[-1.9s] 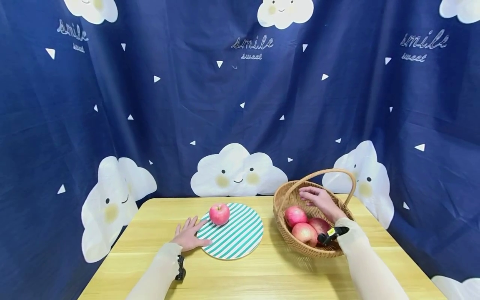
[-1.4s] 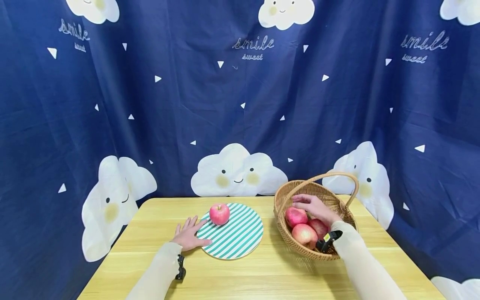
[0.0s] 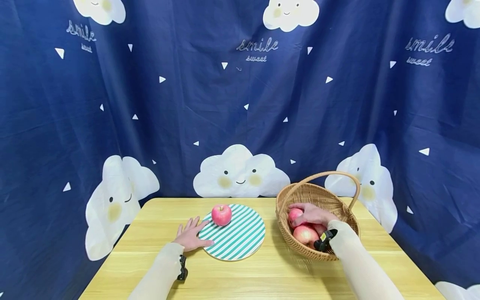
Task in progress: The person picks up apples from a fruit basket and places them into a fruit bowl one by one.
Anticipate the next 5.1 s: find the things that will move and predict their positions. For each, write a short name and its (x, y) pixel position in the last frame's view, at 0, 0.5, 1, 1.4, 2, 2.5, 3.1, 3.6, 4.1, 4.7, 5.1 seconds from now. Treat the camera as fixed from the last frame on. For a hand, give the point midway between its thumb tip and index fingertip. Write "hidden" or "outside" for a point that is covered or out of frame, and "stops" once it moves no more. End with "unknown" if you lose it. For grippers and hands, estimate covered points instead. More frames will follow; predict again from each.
red apple: (296, 217) (296, 216) (296, 217) (297, 216) (297, 215) (297, 214) (300, 211) (301, 207) (302, 202) (305, 201) (307, 200)
right hand: (289, 217) (290, 217) (290, 217) (289, 215) (289, 211) (289, 210) (293, 205) (293, 201) (294, 197) stops

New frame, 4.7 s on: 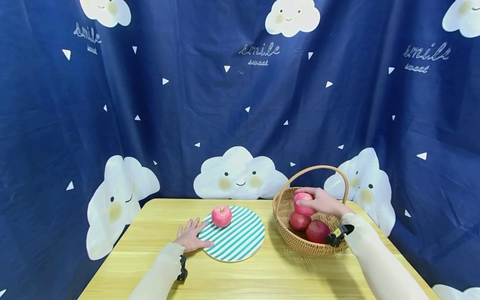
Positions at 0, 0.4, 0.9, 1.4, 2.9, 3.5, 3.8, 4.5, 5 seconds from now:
red apple: (305, 203) (306, 202) (305, 202) (304, 202) (282, 199) (266, 196) (260, 196) (250, 195) (247, 196)
right hand: (296, 198) (297, 198) (295, 197) (293, 199) (270, 201) (256, 197) (250, 196) (241, 196) (238, 197)

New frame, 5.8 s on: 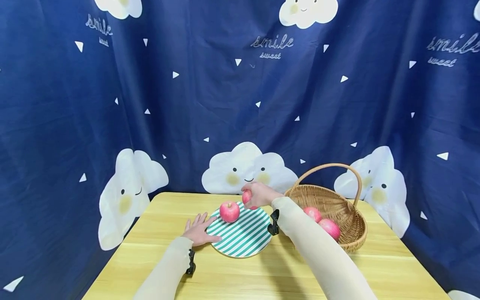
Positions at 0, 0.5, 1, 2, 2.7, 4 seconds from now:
red apple: (250, 198) (249, 203) (249, 205) (248, 208) (247, 208) (251, 210)
right hand: (241, 200) (241, 205) (242, 207) (240, 211) (237, 209) (239, 201)

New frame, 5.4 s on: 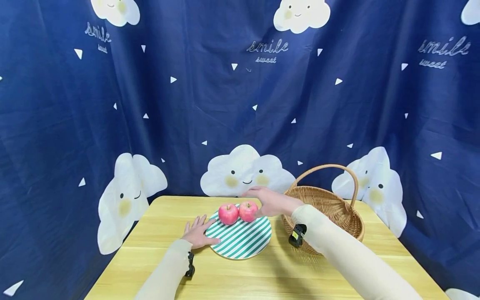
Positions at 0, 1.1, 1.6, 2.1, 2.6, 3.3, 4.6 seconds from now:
right hand: (245, 207) (270, 201) (282, 202) (293, 204) (299, 198) (306, 193) (314, 208)

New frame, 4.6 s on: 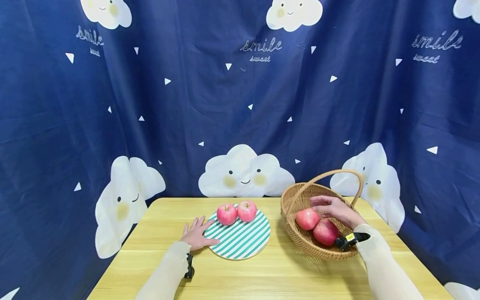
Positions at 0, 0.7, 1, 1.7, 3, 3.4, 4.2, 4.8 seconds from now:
red apple: (325, 232) (325, 232) (326, 233) (326, 232) (325, 227) (326, 224) (326, 214) (325, 210)
right hand: (312, 206) (314, 217) (315, 220) (317, 224) (319, 224) (321, 220) (320, 210) (320, 205)

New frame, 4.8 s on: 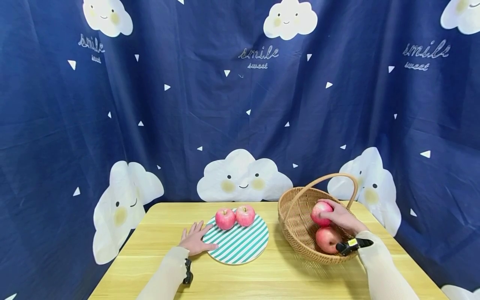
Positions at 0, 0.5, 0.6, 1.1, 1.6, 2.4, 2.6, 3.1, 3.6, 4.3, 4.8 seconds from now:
red apple: (323, 213) (322, 209) (322, 208) (320, 204) (320, 202) (318, 201) (317, 201) (310, 199) (298, 197) (279, 200) (267, 203)
right hand: (318, 209) (317, 203) (318, 202) (315, 200) (316, 197) (313, 198) (310, 197) (302, 197) (291, 195) (271, 198) (259, 203)

